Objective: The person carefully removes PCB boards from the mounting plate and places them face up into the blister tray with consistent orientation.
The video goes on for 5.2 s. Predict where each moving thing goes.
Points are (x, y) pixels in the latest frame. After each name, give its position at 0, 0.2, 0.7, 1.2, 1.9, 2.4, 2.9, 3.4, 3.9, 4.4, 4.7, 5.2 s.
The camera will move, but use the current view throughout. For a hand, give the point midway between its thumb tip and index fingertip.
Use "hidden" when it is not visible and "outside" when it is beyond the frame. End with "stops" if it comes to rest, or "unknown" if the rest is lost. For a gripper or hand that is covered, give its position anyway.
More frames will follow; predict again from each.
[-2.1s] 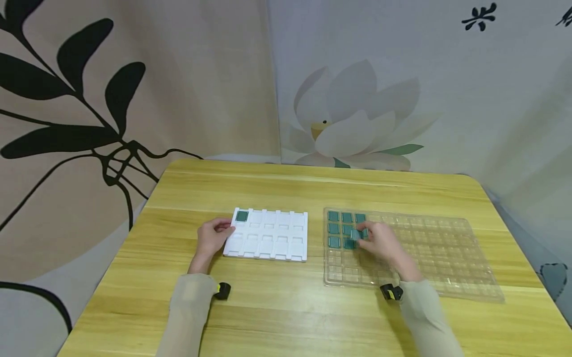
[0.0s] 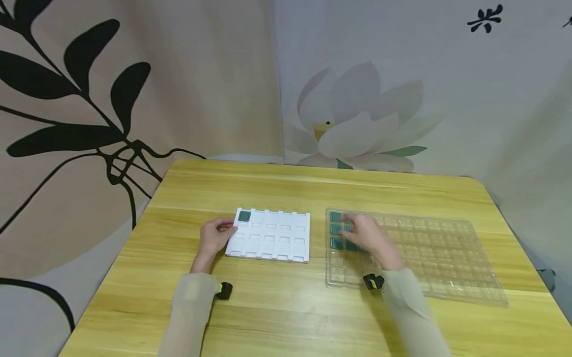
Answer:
small green PCB board: (244, 216) (244, 216) (244, 216) (244, 216) (244, 216) (244, 216) (244, 215) (254, 214) (276, 218) (300, 229) (316, 232) (342, 248)
right hand: (334, 227) (323, 223) (290, 217) (264, 213) (244, 214) (240, 218) (240, 217) (251, 215) (272, 220) (296, 230) (312, 234) (338, 249)

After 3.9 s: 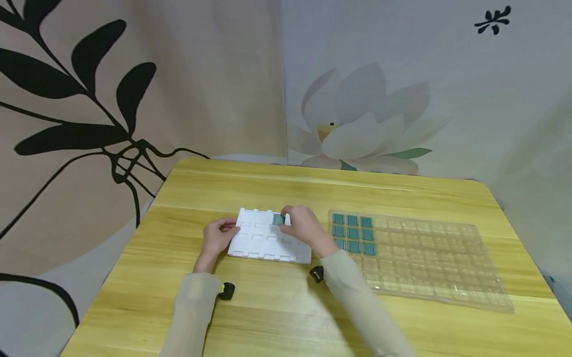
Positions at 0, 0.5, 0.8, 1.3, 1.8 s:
small green PCB board: (279, 219) (303, 230) (319, 234) (345, 250) (355, 259)
right hand: (275, 221) (299, 231) (315, 235) (341, 250) (351, 260)

